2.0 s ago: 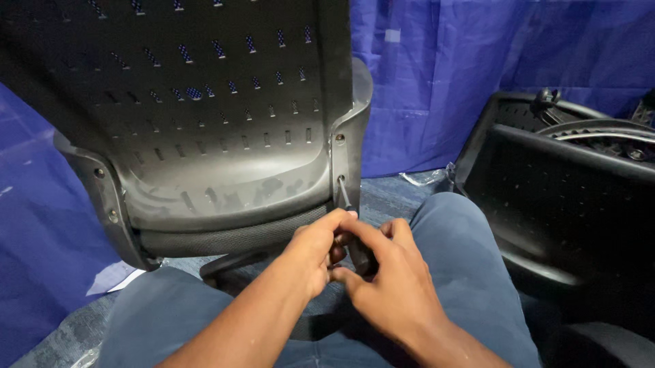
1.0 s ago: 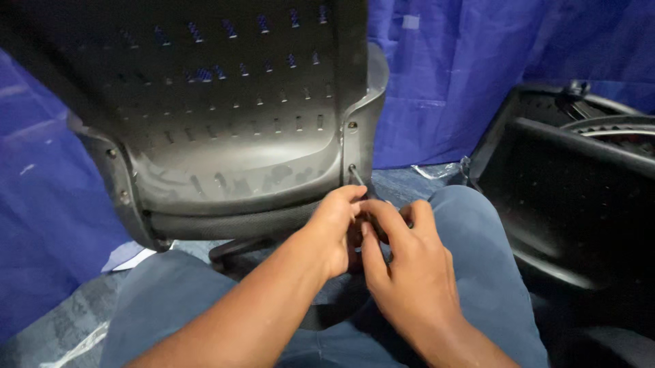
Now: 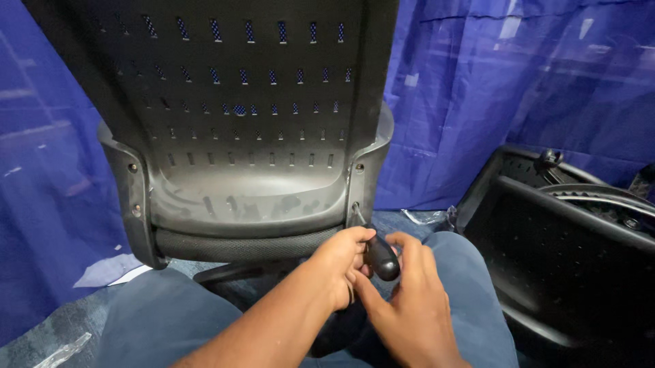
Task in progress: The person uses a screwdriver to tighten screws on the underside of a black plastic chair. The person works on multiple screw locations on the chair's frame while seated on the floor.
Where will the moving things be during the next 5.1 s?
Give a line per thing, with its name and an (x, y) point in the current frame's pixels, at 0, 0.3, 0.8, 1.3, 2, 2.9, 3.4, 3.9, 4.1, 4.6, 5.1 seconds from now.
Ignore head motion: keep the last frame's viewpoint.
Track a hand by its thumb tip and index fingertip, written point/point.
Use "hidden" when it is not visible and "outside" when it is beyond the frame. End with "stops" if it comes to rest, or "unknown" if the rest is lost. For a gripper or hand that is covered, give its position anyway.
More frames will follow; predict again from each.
black-handled screwdriver: (375, 245) (380, 244) (379, 248) (374, 250) (380, 255) (380, 224) (373, 215) (376, 211) (369, 216) (368, 208) (366, 203)
left hand: (373, 227)/(378, 242) (381, 228)/(384, 246) (368, 237)/(380, 248) (372, 229)/(375, 245) (378, 236)/(382, 247) (380, 215)/(390, 231) (371, 214)/(393, 227) (365, 206)/(380, 212) (360, 208)/(375, 214) (361, 203)/(380, 212) (358, 202)/(369, 213)
right hand: (357, 271)/(388, 233) (378, 277)/(386, 241) (373, 272)/(396, 255) (365, 282)/(389, 250) (368, 288)/(383, 245) (378, 243)/(389, 214) (372, 245)/(378, 210) (371, 223)/(383, 202) (363, 227)/(376, 203) (362, 223)/(381, 197) (357, 228)/(368, 196)

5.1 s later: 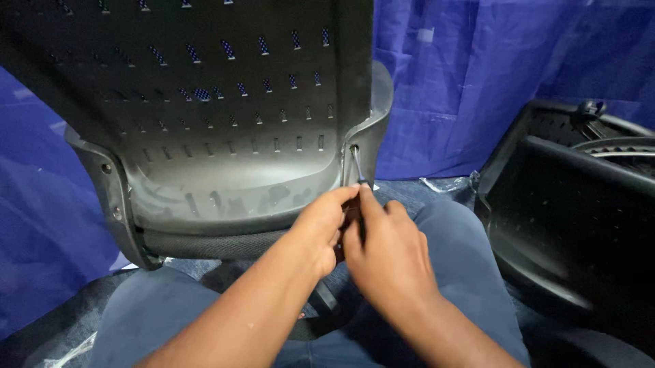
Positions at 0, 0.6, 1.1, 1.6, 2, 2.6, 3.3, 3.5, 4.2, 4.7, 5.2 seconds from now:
black-handled screwdriver: (363, 189) (369, 183) (374, 181) (380, 151) (352, 155) (197, 262) (194, 284) (194, 283) (195, 292) (208, 275) (192, 285)
black office chair with armrests: (229, 140) (229, 140) (229, 140) (223, 139) (206, 138) (204, 145) (202, 149) (201, 149) (190, 150) (185, 152) (174, 157)
left hand: (355, 187)/(368, 199) (364, 181)/(365, 201) (362, 192)/(375, 198) (263, 213)/(272, 207) (49, 191)/(63, 207) (99, 212)/(125, 223) (106, 213)/(121, 230) (107, 212)/(127, 233) (108, 214)/(133, 232) (113, 216)/(148, 232) (154, 246)/(147, 246)
right hand: (351, 220)/(364, 181) (365, 190)/(353, 198) (372, 193)/(369, 185) (386, 159)/(387, 157) (364, 157)/(376, 176) (205, 262)/(208, 285) (200, 291)/(214, 286) (199, 292)/(214, 284) (205, 288)/(208, 296) (212, 282)/(225, 267) (200, 305)/(220, 282)

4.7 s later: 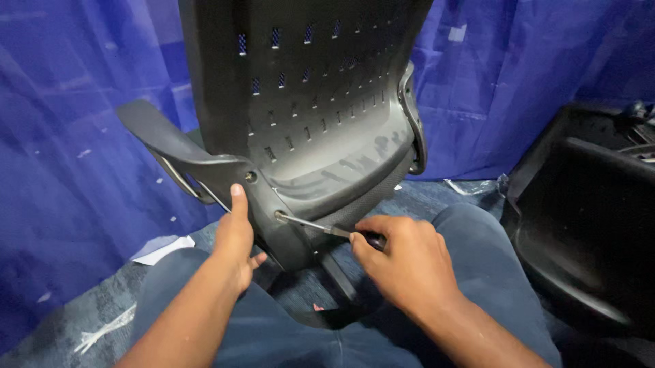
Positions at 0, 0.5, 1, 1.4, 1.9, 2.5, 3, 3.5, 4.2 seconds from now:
black-handled screwdriver: (346, 235) (336, 243) (329, 247) (325, 250) (324, 244) (317, 235) (319, 247) (325, 250) (327, 254)
left hand: (234, 187)/(249, 208) (268, 217)/(250, 221) (281, 226)/(268, 220) (314, 237)/(326, 246) (312, 224)/(325, 234) (301, 222)/(312, 228) (300, 226)/(313, 235) (315, 234)/(320, 237) (324, 235)/(309, 242)
right hand: (355, 241)/(359, 229) (347, 261)/(362, 241) (340, 267)/(352, 246) (339, 250)/(344, 254) (336, 267)/(335, 235) (333, 272)/(330, 232) (322, 282)/(318, 241) (327, 276)/(332, 236) (338, 286)/(333, 241)

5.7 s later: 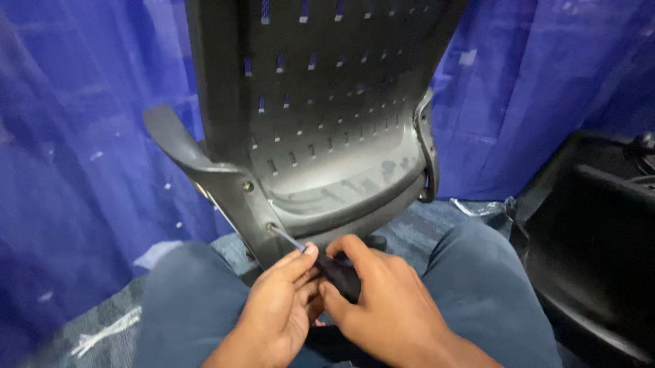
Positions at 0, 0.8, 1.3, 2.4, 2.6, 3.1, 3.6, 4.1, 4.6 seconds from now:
left hand: (311, 250)/(321, 254) (305, 256)/(317, 252) (315, 261)/(325, 260) (318, 262)/(322, 266) (319, 263)/(320, 266) (310, 256)/(319, 265) (307, 254)/(315, 261) (308, 250)/(315, 262) (307, 248)/(315, 257)
right hand: (328, 293)/(332, 255) (322, 291)/(323, 252) (327, 286)/(333, 254) (334, 286)/(334, 251) (327, 285)/(330, 254) (329, 264)/(327, 272) (328, 265)/(331, 262) (323, 266)/(330, 248) (323, 284)/(325, 259)

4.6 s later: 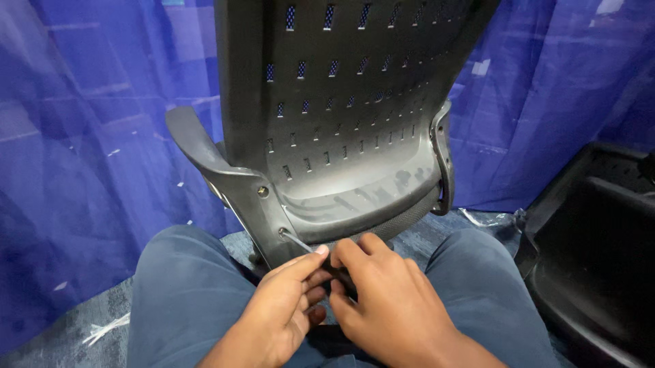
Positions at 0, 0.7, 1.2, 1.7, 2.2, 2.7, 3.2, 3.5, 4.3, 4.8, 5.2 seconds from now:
black-handled screwdriver: (330, 263) (324, 255) (321, 257) (323, 261) (319, 234) (315, 228) (311, 228) (310, 234) (309, 234) (308, 246) (307, 237)
left hand: (322, 251)/(329, 260) (310, 242)/(317, 254) (257, 243)/(261, 243) (273, 251)/(281, 251) (222, 164)/(146, 146) (251, 200)/(224, 146) (257, 202)/(229, 151) (259, 205)/(230, 150) stops
right hand: (338, 288)/(341, 263) (333, 281)/(339, 259) (327, 274)/(335, 250) (331, 284)/(336, 253) (331, 264)/(330, 230) (331, 260)/(321, 227) (329, 264)/(315, 231) (319, 258)/(315, 230) (319, 261)/(312, 232) (321, 254)/(312, 254) (316, 257)/(317, 231)

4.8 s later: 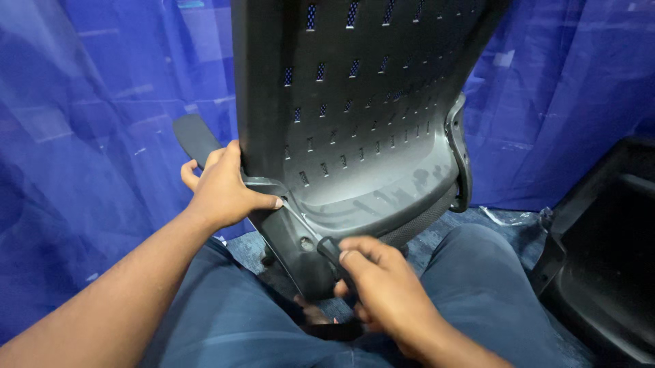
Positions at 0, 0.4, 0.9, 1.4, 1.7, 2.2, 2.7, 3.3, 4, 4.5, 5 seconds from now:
left hand: (279, 206)/(249, 147) (280, 207)/(246, 151) (281, 206)/(246, 150) (282, 207)/(248, 151) (283, 208)/(247, 152) (283, 207)/(248, 150) (277, 218)/(245, 149) (319, 244)/(326, 262) (330, 235)/(341, 259) (328, 236)/(345, 260) (329, 229)/(347, 252)
right hand: (342, 257)/(332, 256) (338, 260)/(338, 233) (347, 259)/(325, 240) (349, 259)/(329, 247) (340, 261)/(323, 250) (337, 271)/(322, 235) (349, 283)/(326, 240) (356, 275)/(329, 231) (349, 266)/(347, 239) (345, 273)/(340, 234) (343, 269)/(338, 230)

